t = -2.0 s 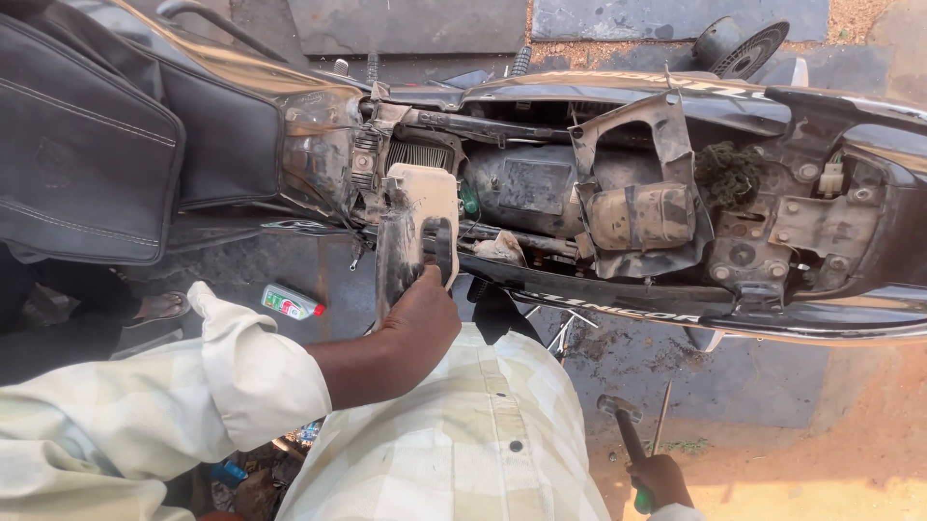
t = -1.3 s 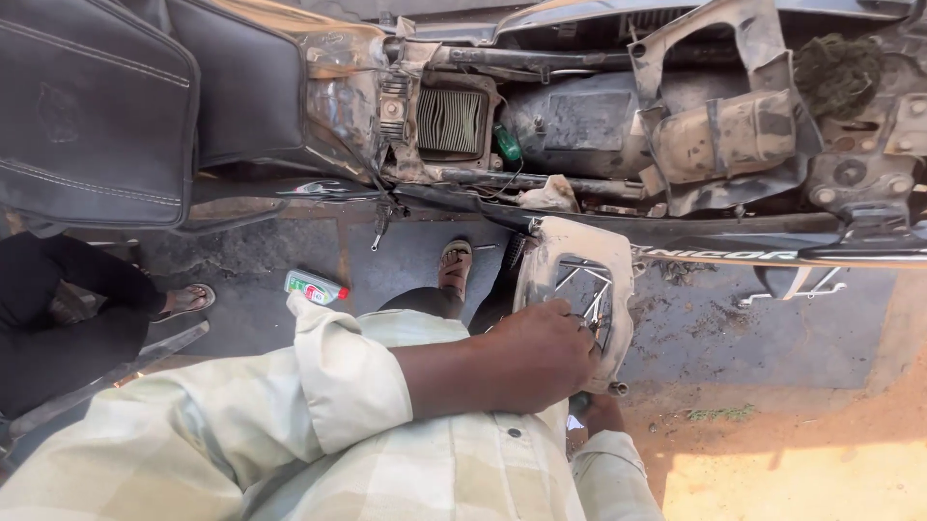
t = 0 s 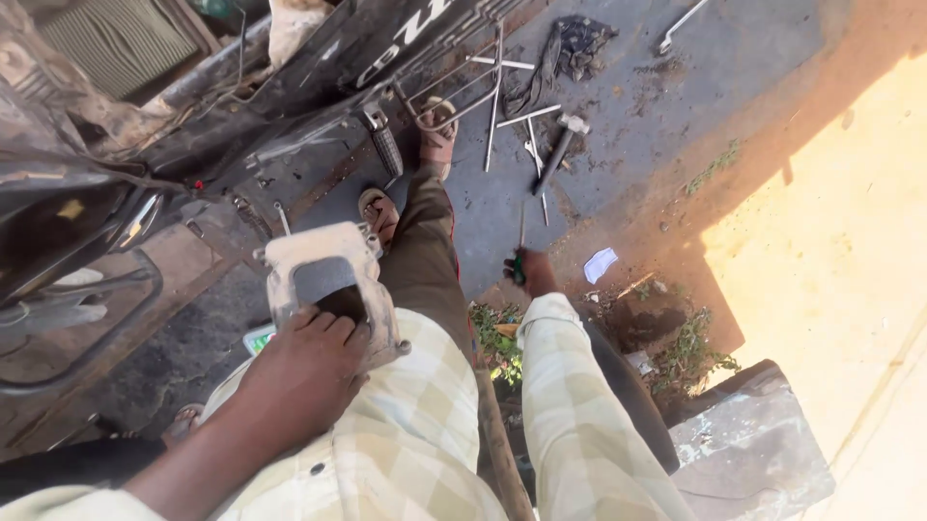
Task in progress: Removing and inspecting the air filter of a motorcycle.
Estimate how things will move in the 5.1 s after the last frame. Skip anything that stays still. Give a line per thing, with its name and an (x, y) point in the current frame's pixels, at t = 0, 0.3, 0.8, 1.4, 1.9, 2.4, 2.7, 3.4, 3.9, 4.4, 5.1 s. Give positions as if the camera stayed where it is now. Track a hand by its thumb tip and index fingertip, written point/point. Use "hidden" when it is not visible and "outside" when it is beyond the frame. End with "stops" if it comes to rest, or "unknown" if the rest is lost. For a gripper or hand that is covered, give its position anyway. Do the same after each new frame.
dusty plastic air filter cover: (330, 289) (402, 279) (489, 263) (575, 233) (538, 154) stops
long green-handled screwdriver: (521, 246) (549, 132) stops
pleated rectangular air filter: (116, 36) (116, 36) (116, 36) (116, 36) (116, 36) (116, 36) (116, 36) (116, 36) (116, 36) (154, 65) (125, 45)
left hand: (364, 378)/(367, 339) (379, 343)/(384, 327) (291, 248)/(320, 193) (178, 79)/outside (170, 91)/outside (183, 100)/outside (146, 58)/outside outside outside outside outside
right hand: (515, 253)/(512, 258) (494, 249)/(462, 245) (525, 250)/(517, 241) (591, 229)/(593, 230) (535, 253)/(534, 254) (527, 241)/(531, 240) (516, 236)/(521, 231) (224, 108)/(142, 43) (240, 96)/(137, 6) (208, 77)/outside (159, 28)/(161, 4)

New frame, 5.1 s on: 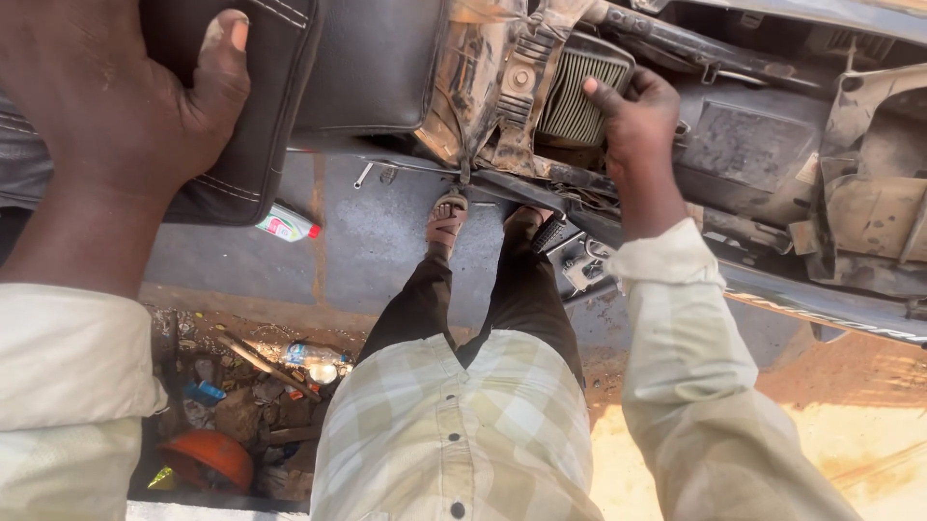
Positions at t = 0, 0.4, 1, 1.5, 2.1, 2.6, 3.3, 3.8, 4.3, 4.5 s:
pleated rectangular air filter: (585, 95) (585, 90) (574, 74) (574, 77) (585, 90) (623, 88) (769, 253) outside outside outside
left hand: (202, 67)/(163, 2) (188, 71)/outside (146, 56)/(149, 70) (168, 46)/(166, 46) (173, 37)/(168, 75) (174, 50)/(164, 62) (181, 18)/(180, 14) (234, 74)/outside (244, 86)/outside (235, 86)/outside
right hand: (587, 78)/(602, 63) (599, 66)/(602, 61) (599, 54)/(600, 50) (595, 50)/(618, 42) (616, 56)/(636, 41) (673, 65)/(693, 56) (884, 302)/(873, 258) outside (558, 143)/(549, 128) (531, 142)/(526, 128)

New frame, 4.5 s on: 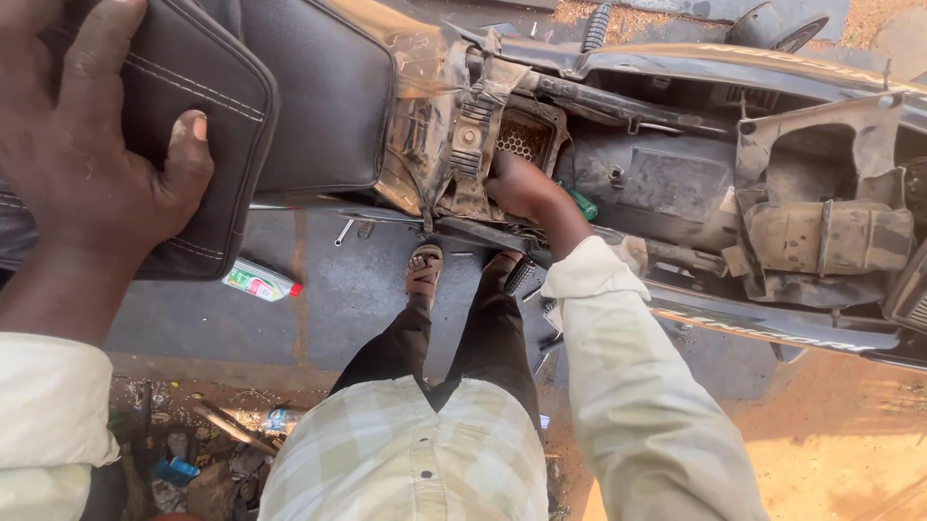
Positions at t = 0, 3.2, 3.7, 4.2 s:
right hand: (486, 183)/(481, 172) (489, 205)/(473, 187) (420, 191)/(409, 186) (433, 183)/(431, 153)

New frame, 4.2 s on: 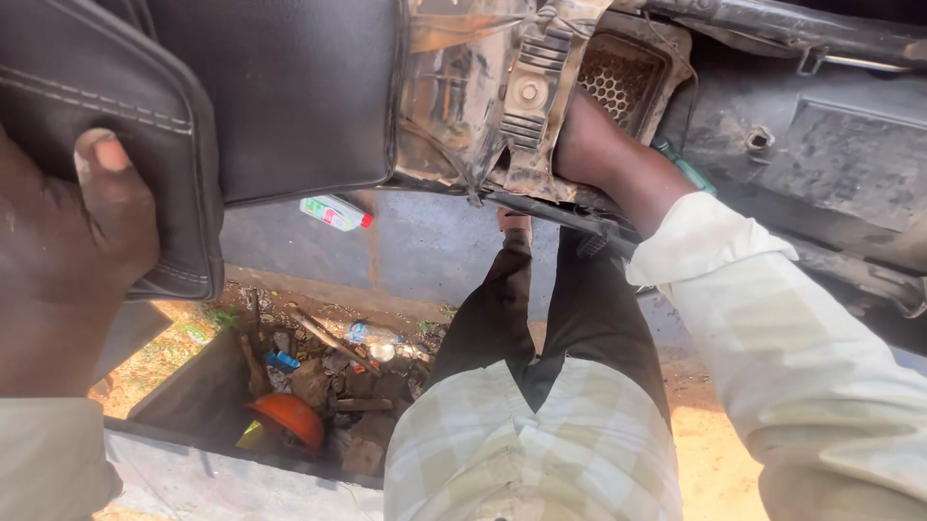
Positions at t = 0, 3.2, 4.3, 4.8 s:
pleated rectangular air filter: hidden outside (552, 215) (305, 152)
left hand: (111, 167)/(8, 82) (90, 116)/(3, 25) (331, 365)/(334, 323) unknown

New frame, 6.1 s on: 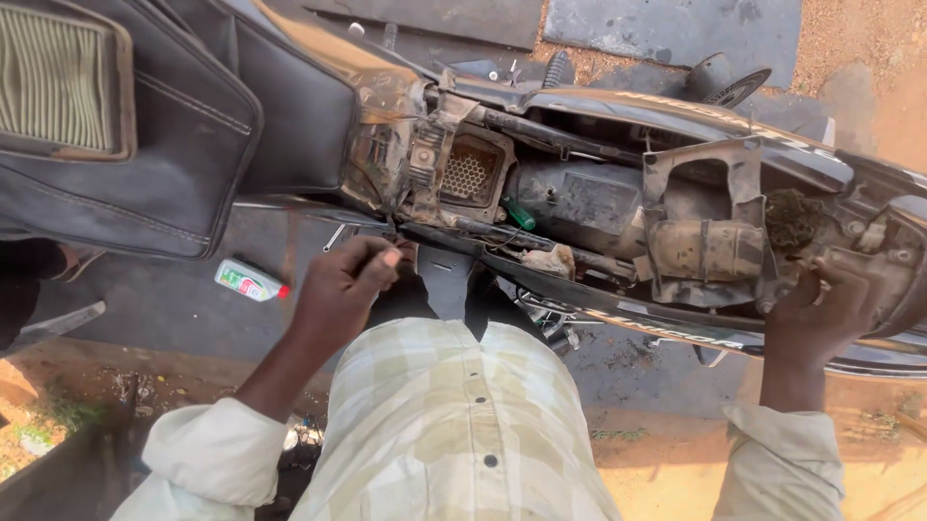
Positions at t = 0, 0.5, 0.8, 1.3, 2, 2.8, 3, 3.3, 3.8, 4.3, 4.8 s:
black-handled hammer: (566, 343) (566, 343) (566, 343) (566, 343) (566, 343) (566, 343) (566, 343) (597, 357) (581, 378) (470, 399) (416, 245)
small thin wooden stick: (808, 263) (428, 274) (366, 200) (395, 197) (388, 192) hidden hidden hidden hidden (386, 176) hidden
left hand: (394, 256)/(398, 261) (415, 275)/(433, 256) (382, 209)/(382, 201) (402, 200)/(395, 193) (397, 191)/(394, 179) unknown
right hand: (807, 275)/(807, 272) (474, 287)/(475, 284) (443, 317)/(439, 304) (506, 426)/(509, 416) (512, 471)/(513, 457) (499, 415)/(502, 412) (517, 389)/(522, 392) (571, 368)/(583, 371) (555, 380)/(553, 396) (467, 424)/(472, 441) (418, 291)/(447, 290)

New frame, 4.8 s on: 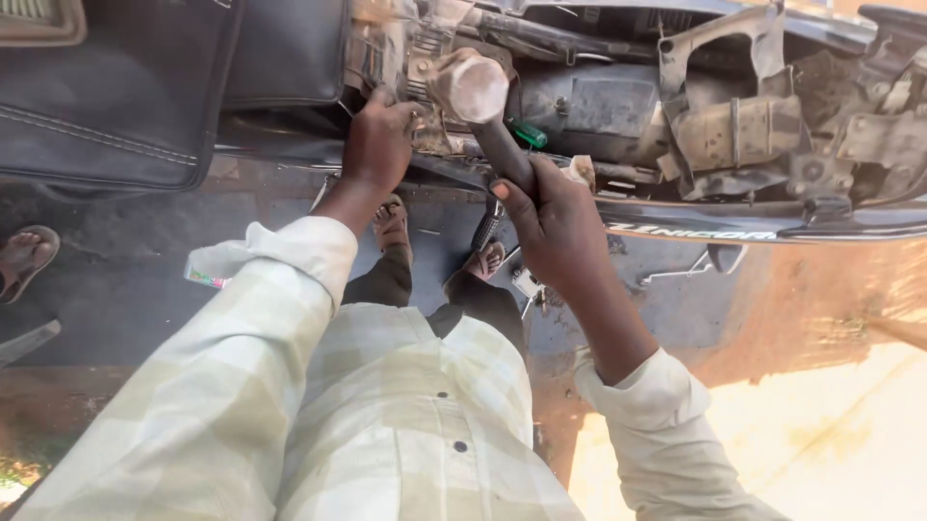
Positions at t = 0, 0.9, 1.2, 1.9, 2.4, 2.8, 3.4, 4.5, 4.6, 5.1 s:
black-handled hammer: (494, 133) (462, 128) (467, 121) (501, 115) (460, 121) (517, 101) (544, 250) (478, 147) (482, 152) (478, 138)
left hand: (414, 119)/(423, 107) (419, 107)/(413, 105) (413, 105)/(407, 107) (414, 110)/(416, 99) (414, 108)/(413, 99) (398, 108)/(397, 107) (411, 118)/(433, 107) (413, 115)/(428, 109) (411, 117)/(430, 106) (423, 117)/(424, 114)
right hand: (496, 186)/(517, 189) (464, 154)/(470, 157) (468, 143)/(475, 159) (492, 129)/(484, 138) (469, 139)/(472, 152) (525, 125)/(518, 160) (545, 256)/(537, 282) (488, 167)/(484, 191) (489, 169)/(482, 190) (487, 157)/(485, 186)

